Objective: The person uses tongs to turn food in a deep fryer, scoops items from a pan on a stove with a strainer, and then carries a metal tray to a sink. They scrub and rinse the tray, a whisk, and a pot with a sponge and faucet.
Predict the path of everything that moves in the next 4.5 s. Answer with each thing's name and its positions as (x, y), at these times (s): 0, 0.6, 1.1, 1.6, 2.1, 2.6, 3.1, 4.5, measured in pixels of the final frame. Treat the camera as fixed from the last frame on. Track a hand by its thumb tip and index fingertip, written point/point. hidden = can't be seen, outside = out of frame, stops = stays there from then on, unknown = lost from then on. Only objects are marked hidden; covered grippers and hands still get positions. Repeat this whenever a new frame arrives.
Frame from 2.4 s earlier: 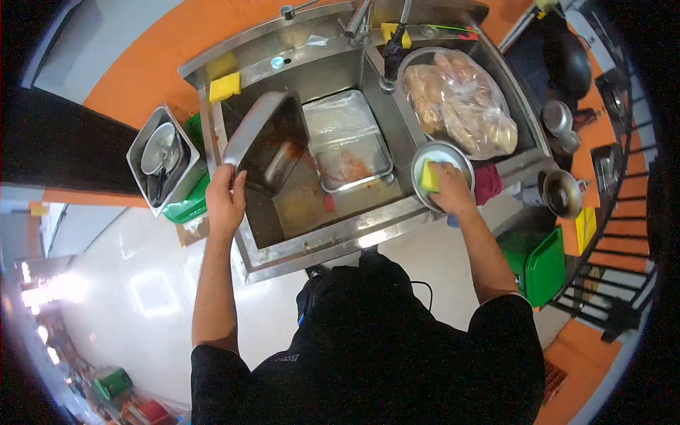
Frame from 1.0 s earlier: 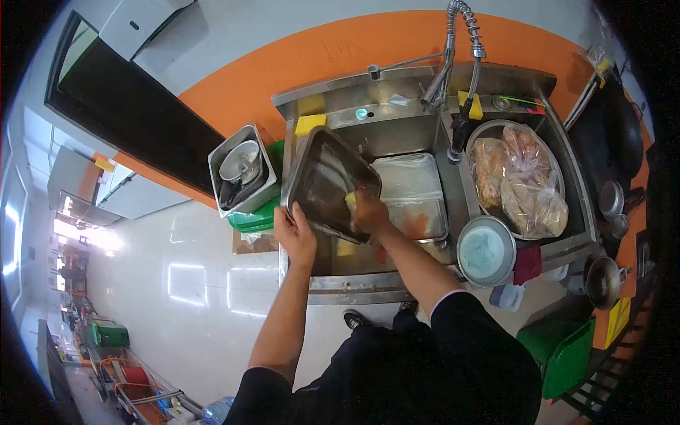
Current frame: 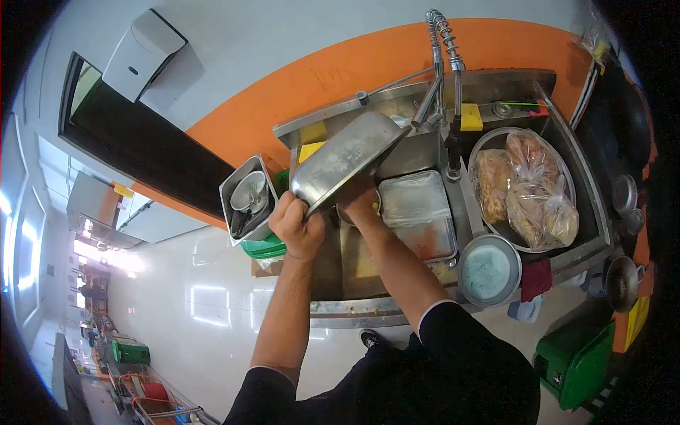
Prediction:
deep rectangular steel tray: (346, 161) (328, 162) (316, 183) (318, 204) (313, 232) (332, 232) (334, 234) (337, 225)
yellow sponge: hidden (328, 204) (335, 214) (330, 186) (348, 263) (302, 246) (331, 218) hidden
left hand: (308, 209)/(301, 215) (281, 189)/(281, 200) (275, 212)/(274, 215) (280, 236)/(275, 239) (278, 252)/(275, 256) (287, 250)/(284, 248) (292, 255)/(290, 257) (302, 246)/(297, 246)
right hand: (339, 176)/(352, 155) (325, 208)/(326, 197) (336, 219)/(341, 203) (340, 198)/(331, 185) (354, 263)/(347, 256) (303, 251)/(299, 236) (335, 220)/(327, 212) (406, 122)/(413, 105)

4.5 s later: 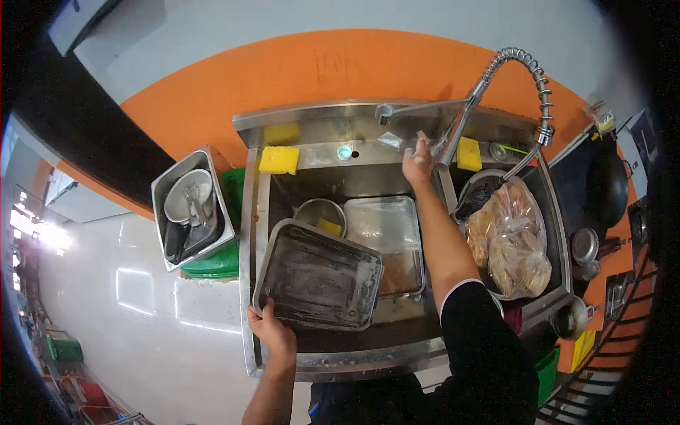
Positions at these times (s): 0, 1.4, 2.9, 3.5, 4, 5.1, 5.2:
deep rectangular steel tray: (320, 276) (318, 288) (331, 280) (335, 283) (345, 271) (362, 267) (363, 262)
black faucet spray nozzle: (476, 198) (476, 198) (451, 201) (462, 223) (444, 235) (461, 228) (461, 235)
left hand: (272, 300)/(266, 300) (277, 304)/(272, 310) (284, 290)/(280, 293) (289, 288)/(281, 298) (304, 266)/(295, 282) (339, 233)/(333, 236) (342, 226)/(338, 223)
right hand: (410, 148)/(423, 131) (460, 215)/(450, 203) (447, 209)/(436, 203) (462, 229)/(443, 214) (424, 230)/(429, 217) (433, 196)/(432, 217) (436, 200)/(434, 222)

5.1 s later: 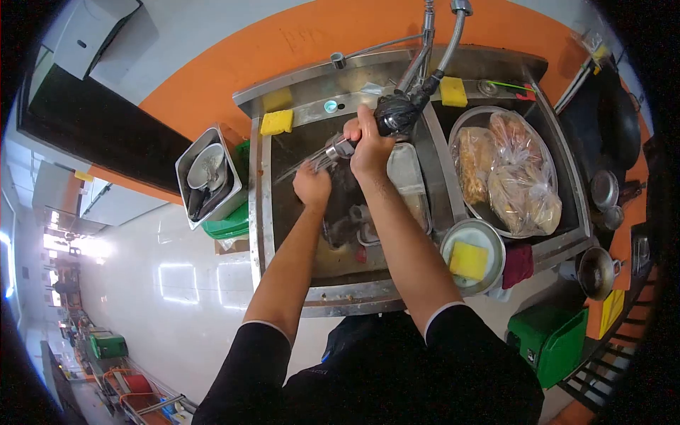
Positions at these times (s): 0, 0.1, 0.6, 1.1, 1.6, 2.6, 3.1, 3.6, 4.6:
deep rectangular steel tray: (344, 197) (344, 192) (347, 170) (346, 173) (343, 172) (340, 172) (370, 210) (364, 202) (322, 192)
black faucet spray nozzle: (380, 123) (381, 128) (420, 128) (395, 134) (388, 145) (397, 151) (401, 156) (428, 157) (433, 140)
left hand: (319, 167)/(314, 170) (321, 161)/(318, 158) (303, 171)/(301, 161) (307, 196)/(309, 197) (317, 205)/(306, 187) (314, 184)/(317, 164) (343, 204)/(341, 201) (334, 204)/(333, 201) (288, 226)/(275, 211)
right hand: (363, 107)/(366, 125) (365, 109)/(369, 129) (411, 106)/(406, 114) (385, 113)/(383, 125) (372, 127)/(375, 143) (389, 128)/(392, 142) (385, 136)/(391, 156) (412, 141)/(419, 157) (419, 123)/(411, 137)

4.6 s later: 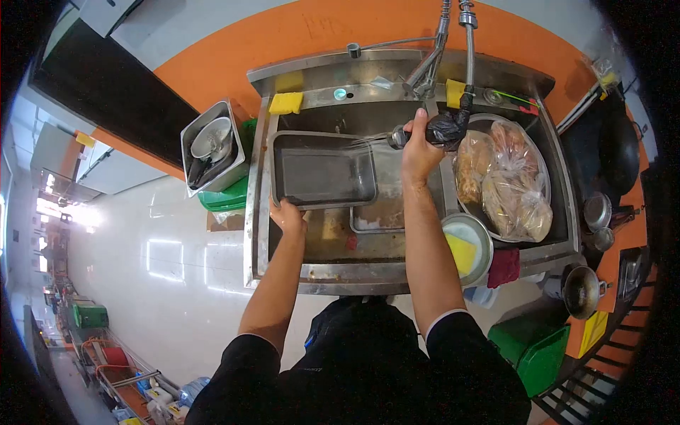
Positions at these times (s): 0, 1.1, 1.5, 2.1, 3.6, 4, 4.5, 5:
deep rectangular steel tray: (323, 170) (335, 172) (342, 179) (333, 176) (321, 154) (334, 149) (326, 133) (330, 139)
black faucet spray nozzle: (433, 131) (401, 151) (432, 145) (418, 150) (435, 120) stops
left hand: (286, 199)/(276, 183) (314, 198)/(299, 184) (312, 206)/(301, 207) (310, 210)/(296, 210) (301, 201)/(287, 193) (298, 189)/(287, 178) (293, 177)/(283, 166) (292, 179)/(291, 177)
right hand: (422, 112)/(413, 124) (387, 132)/(389, 150) (418, 130)/(415, 145) (406, 134)/(402, 142) (360, 158)/(365, 139) (300, 165)/(312, 178) (369, 150)/(371, 151) (379, 138)/(369, 136)

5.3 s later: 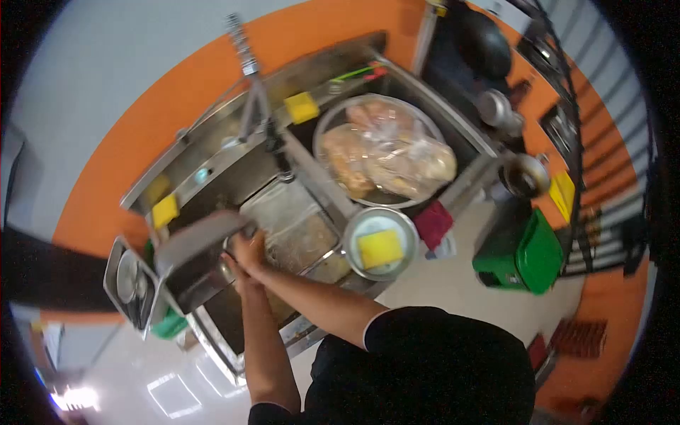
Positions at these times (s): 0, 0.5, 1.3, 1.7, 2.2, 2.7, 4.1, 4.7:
deep rectangular steel tray: (204, 258) (203, 261) (386, 282) (555, 251) (551, 258) (556, 254) hidden hidden
black faucet spray nozzle: (276, 149) (276, 149) (276, 149) (276, 149) (276, 149) (276, 149) (277, 152) (263, 172)
left hand: (219, 259)/(237, 246) (198, 265)/(202, 269) (158, 295)/(166, 288) (314, 296)/(301, 292) (266, 350)/(246, 341) (282, 330)/(276, 322) (126, 319)/(122, 327) (133, 280)/(137, 285)
right hand: (235, 230)/(240, 227) (249, 249)/(252, 245) (477, 276)/(482, 268) (554, 286)/(557, 286) (540, 271)/(539, 271) (547, 271)/(539, 273) (292, 139)/(299, 126) (264, 156)/(271, 156)

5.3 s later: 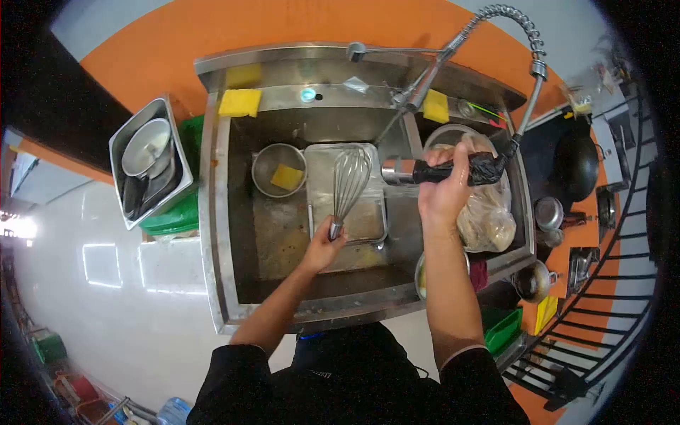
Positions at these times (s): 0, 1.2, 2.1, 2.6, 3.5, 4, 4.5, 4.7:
black faucet spray nozzle: (448, 170) (430, 151) (422, 146) (411, 162) (430, 147) stops
steel wire whisk: (346, 191) (343, 209) (348, 189) (339, 199) (316, 199) hidden hidden hidden
left hand: (345, 232)/(342, 221) (352, 212)/(356, 219) (359, 197)/(354, 178) (340, 169)/(343, 173) (276, 153)/(300, 149) unknown
right hand: (461, 145)/(455, 153) (428, 152)/(424, 164) (420, 145)/(412, 152) (412, 140)/(410, 159) (348, 256)/(354, 247) unknown

